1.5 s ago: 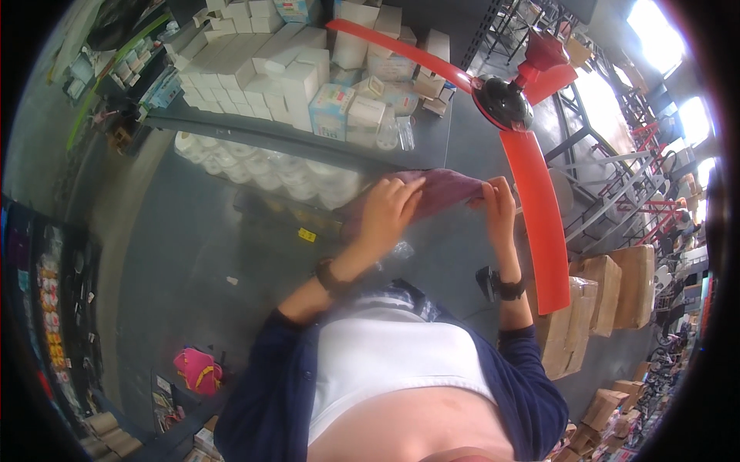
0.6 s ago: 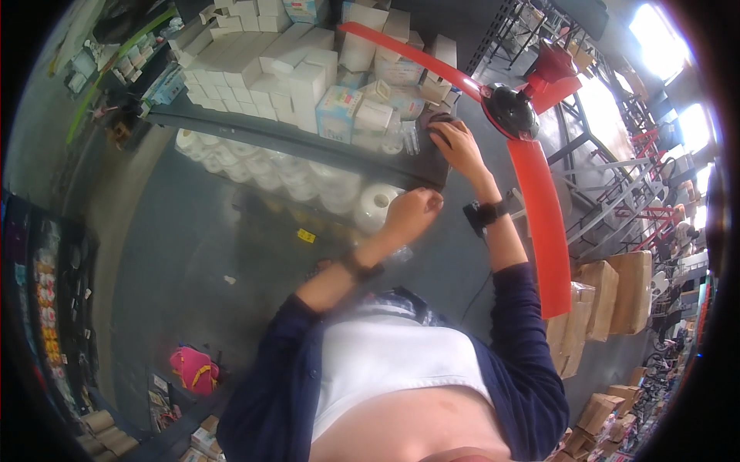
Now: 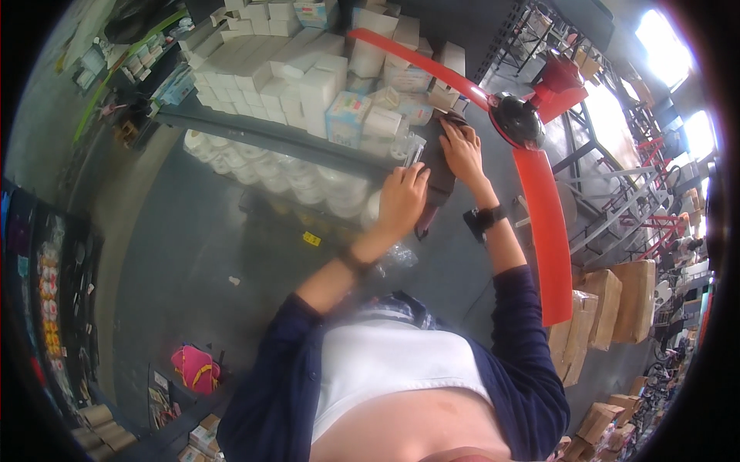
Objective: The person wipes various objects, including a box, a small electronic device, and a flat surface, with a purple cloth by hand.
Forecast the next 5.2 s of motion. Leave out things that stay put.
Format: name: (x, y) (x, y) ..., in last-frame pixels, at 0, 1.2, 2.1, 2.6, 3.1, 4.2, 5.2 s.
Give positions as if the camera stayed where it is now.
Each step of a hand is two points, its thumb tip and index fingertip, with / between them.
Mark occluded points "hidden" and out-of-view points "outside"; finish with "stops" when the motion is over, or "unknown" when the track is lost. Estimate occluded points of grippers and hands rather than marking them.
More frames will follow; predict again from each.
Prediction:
purple cloth: (436, 171) (438, 182) (446, 180) (455, 194) (465, 183) (460, 155) (445, 200)
left hand: (425, 184)/(428, 171) (420, 180)/(427, 161) (437, 198)/(436, 168) (451, 222)/(445, 204) (460, 211)/(452, 207) (459, 246)/(459, 252) (447, 225)/(438, 221)
right hand: (441, 140)/(443, 120) (448, 163)/(445, 147) (444, 152)/(445, 141) (468, 162)/(468, 148) (454, 115)/(452, 102) (452, 103)/(449, 91) (448, 177)/(450, 158)

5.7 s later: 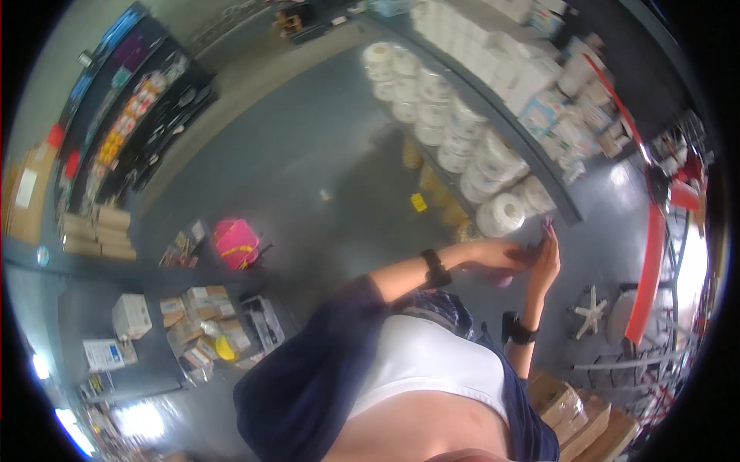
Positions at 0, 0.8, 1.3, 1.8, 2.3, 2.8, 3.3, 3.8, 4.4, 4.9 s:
purple cloth: (526, 254) (324, 221) (298, 154) (239, 137) (222, 145) (219, 151) (200, 163) (157, 252) (171, 269) (169, 268)
left hand: (520, 270)/(515, 266) (311, 217)/(309, 217) (287, 164)/(283, 163) (238, 163)/(236, 164) (219, 160)/(215, 159) (217, 168)/(215, 167) (192, 186)/(185, 184) (166, 261)/(161, 263) (185, 269)/(182, 272) (184, 266)/(182, 268)
right hand: (547, 243)/(549, 227) (340, 216)/(353, 210) (301, 146)/(311, 142) (245, 133)/(249, 125) (215, 138)/(218, 131) (216, 140)/(215, 131) (213, 149)/(210, 143) (165, 244)/(156, 247) (173, 258)/(164, 261) (171, 258)/(165, 264)

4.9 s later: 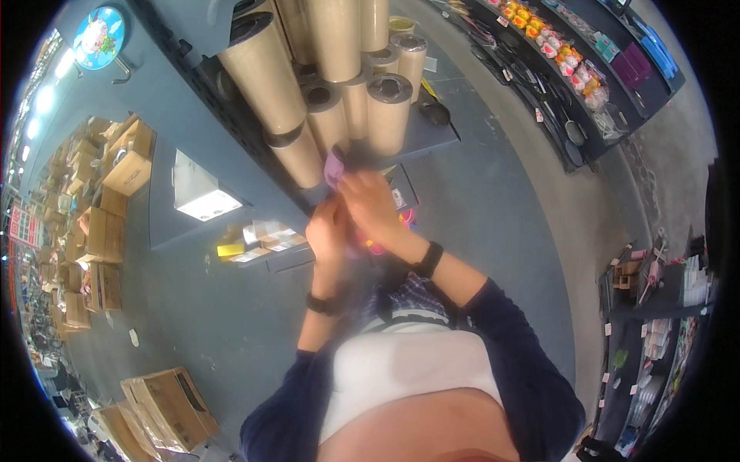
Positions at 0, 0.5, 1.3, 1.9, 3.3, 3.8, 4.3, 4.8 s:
purple cloth: (338, 185) (354, 189) (275, 203) (292, 191) (311, 204) (254, 292) (215, 258) (220, 250)
left hand: (341, 210)/(339, 202) (361, 212)/(357, 194) (263, 217)/(248, 209) (276, 186)/(271, 175) (302, 212)/(295, 200) (214, 297)/(208, 279) (186, 222)/(175, 207) (189, 212)/(190, 196)
right hand: (351, 196)/(342, 183) (365, 189)/(358, 181) (292, 216)/(285, 204) (294, 187)/(292, 175) (313, 196)/(314, 188) (284, 262)/(282, 256) (220, 259)/(209, 239) (258, 249)/(249, 223)

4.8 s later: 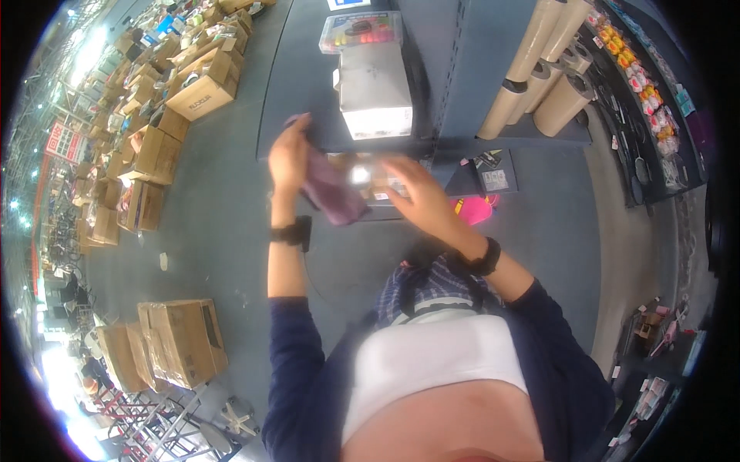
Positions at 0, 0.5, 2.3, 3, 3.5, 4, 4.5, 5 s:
purple cloth: (327, 185) (383, 196) (409, 117) (404, 126) (386, 113) (331, 185) (361, 134) (404, 139)
small white carton with printed picture: (375, 92) (375, 92) (384, 96) (400, 82) (396, 76) (396, 76) (397, 76) (408, 78)
left hand: (301, 136)/(307, 119) (350, 204)/(337, 180) (394, 139)/(372, 89) (399, 139)/(357, 74) (400, 177)/(368, 104) (314, 171)/(314, 162) (364, 153)/(364, 130) (402, 149)/(407, 127)
right hand: (389, 192)/(387, 162) (388, 230)/(380, 188) (380, 74)/(373, 65) (387, 88)/(370, 70) (398, 147)/(379, 101) (349, 178)/(348, 149) (404, 146)/(417, 121) (427, 130)/(442, 101)

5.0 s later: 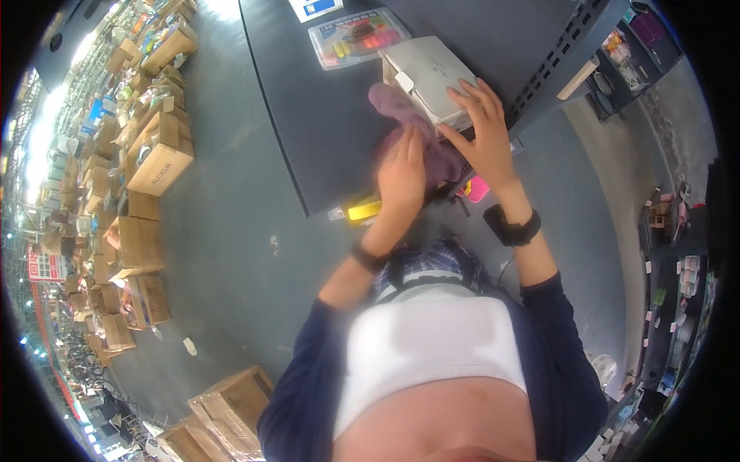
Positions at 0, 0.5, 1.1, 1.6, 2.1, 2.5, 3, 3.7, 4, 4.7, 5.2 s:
purple cloth: (416, 141) (411, 141) (395, 104) (400, 103) (407, 96) (364, 184) (343, 156) (368, 153) (372, 142) (362, 142) (329, 79)
left hand: (418, 152)/(415, 128) (413, 150)/(417, 127) (401, 109)/(397, 99) (411, 112)/(404, 95) (423, 115)/(432, 90) (360, 208)/(363, 188) (356, 183)/(363, 161) (362, 189)/(371, 166) (357, 164)/(374, 147) (343, 155)/(359, 147) (312, 85)/(325, 73)
right hand: (446, 128)/(453, 95) (449, 128)/(456, 96) (442, 134)/(457, 100) (446, 130)/(459, 97) (459, 129)/(462, 86) (446, 152)/(438, 118) (349, 192)/(358, 152) (361, 173)/(380, 154) (361, 163)/(380, 143) (347, 173)/(375, 147) (319, 96)/(340, 77)

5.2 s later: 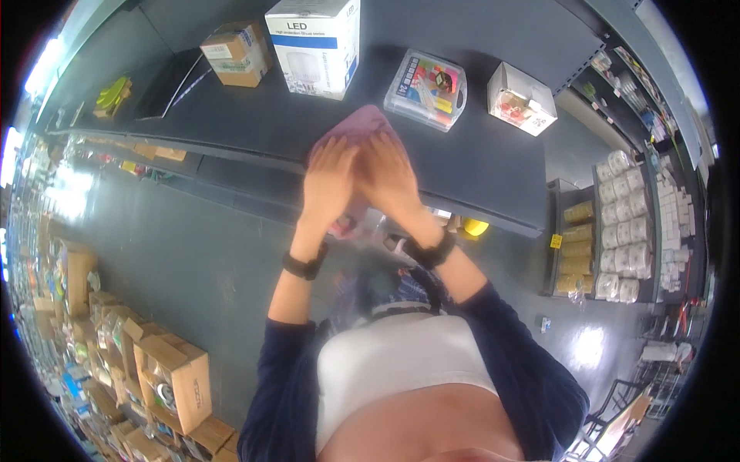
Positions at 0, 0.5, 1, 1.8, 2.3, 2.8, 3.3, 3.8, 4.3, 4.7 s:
purple cloth: (358, 150) (399, 166) (468, 173) (405, 186) (351, 173) (275, 149) (248, 146) (225, 150) (211, 142) (189, 155)
left hand: (346, 168)/(354, 147) (388, 190)/(391, 163) (463, 183)/(468, 160) (382, 207)/(390, 182) (334, 188)/(339, 165) (260, 166)/(262, 149) (236, 162)/(238, 144) (58, 189)/(45, 181) (43, 200)/(31, 194) (110, 191)/(103, 177)
right hand: (359, 173)/(366, 142) (401, 186)/(408, 160) (475, 172)/(483, 155) (394, 210)/(414, 180) (339, 191)/(356, 157) (266, 161)/(275, 136) (244, 164)/(250, 133) (223, 159)/(224, 135) (211, 149)/(214, 127) (191, 169)/(188, 148)

